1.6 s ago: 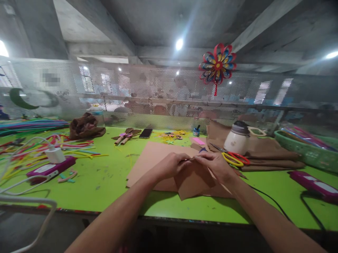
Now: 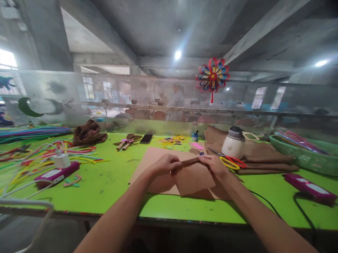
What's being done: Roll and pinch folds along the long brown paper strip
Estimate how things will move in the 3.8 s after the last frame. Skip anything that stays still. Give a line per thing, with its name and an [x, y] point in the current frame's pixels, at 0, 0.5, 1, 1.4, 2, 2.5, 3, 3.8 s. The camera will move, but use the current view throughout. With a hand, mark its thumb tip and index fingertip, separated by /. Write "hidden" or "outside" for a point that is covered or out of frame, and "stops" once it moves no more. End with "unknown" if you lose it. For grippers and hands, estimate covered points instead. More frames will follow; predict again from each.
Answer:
folded brown paper strip: [194, 177] [200, 176] [190, 179] [188, 200] [187, 197] stops
left hand: [184, 167]/[179, 173] [186, 167]/[183, 174] [191, 174]/[193, 177] [188, 179]/[187, 179] [183, 183]/[183, 180] [185, 182]/[184, 182] [184, 181]/[184, 182] [182, 182]/[182, 181]
right hand: [198, 160]/[197, 162] [203, 162]/[194, 159] [199, 173]/[195, 172] [189, 183]/[191, 185] [192, 184]/[190, 183] [189, 183]/[189, 183] [193, 182]/[192, 184] [191, 183]/[192, 183]

